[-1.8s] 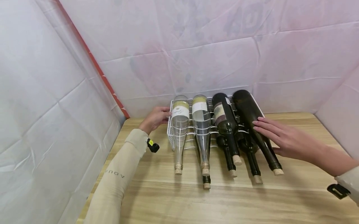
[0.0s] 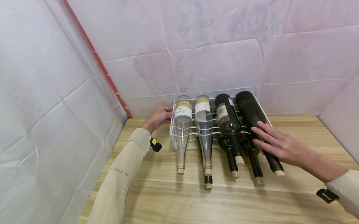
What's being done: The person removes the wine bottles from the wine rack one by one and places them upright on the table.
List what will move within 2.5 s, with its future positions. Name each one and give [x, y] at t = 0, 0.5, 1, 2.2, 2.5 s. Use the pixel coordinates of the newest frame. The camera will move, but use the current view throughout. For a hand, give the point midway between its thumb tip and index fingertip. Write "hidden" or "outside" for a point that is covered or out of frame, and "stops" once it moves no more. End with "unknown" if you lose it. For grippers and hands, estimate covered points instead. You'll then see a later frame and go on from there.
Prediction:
tall tapered dark green bottle: [257, 125] [260, 124] [263, 122] [267, 116] [270, 114]
right hand: [268, 144] [270, 139] [275, 133] [279, 126] [281, 125]

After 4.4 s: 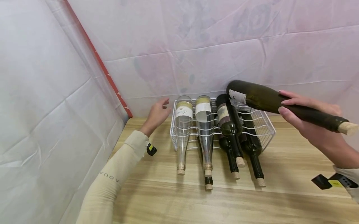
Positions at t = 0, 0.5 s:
left hand: [175, 102] [182, 99]

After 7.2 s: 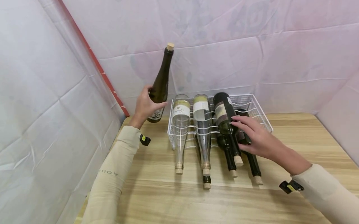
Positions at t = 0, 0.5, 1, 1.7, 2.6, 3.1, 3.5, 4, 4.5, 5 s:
tall tapered dark green bottle: [160, 88] [150, 92] [142, 96] [134, 102] [132, 103] stops
dark wine bottle with maroon and cream label: [226, 121] [226, 120] [226, 120] [226, 121] [226, 120] [226, 120] [227, 120] [228, 119] [231, 117] [235, 114]
left hand: [165, 94] [156, 96] [147, 100] [140, 104] [138, 105] [138, 105] [135, 104] [134, 102] stops
right hand: [241, 133] [235, 133] [234, 131] [234, 129] [234, 128] [233, 128] [233, 128] [235, 127] [238, 123] [242, 119]

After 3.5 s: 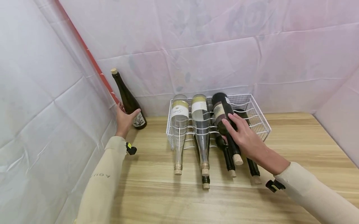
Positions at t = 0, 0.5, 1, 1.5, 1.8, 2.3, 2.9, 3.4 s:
dark wine bottle with maroon and cream label: [225, 121] [227, 119] [229, 117] [233, 115] [236, 112] [239, 108] stops
left hand: [133, 104] [132, 102] [130, 102] [131, 100] [132, 99] [137, 96] [160, 93] [171, 94]
right hand: [231, 128] [233, 127] [236, 123] [240, 119] [244, 116] [249, 112] [246, 112] [248, 109]

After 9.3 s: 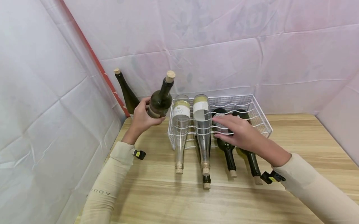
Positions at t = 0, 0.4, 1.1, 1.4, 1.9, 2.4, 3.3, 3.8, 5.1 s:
dark wine bottle with maroon and cream label: [160, 101] [154, 105] [151, 109] stops
left hand: [164, 108] [160, 110] [157, 113] [156, 114] [155, 115] [155, 115] [156, 114] [155, 115] [151, 112]
right hand: [221, 128] [219, 132] [211, 136] [210, 136] [207, 135] [205, 132] [205, 131] [205, 131] [211, 126]

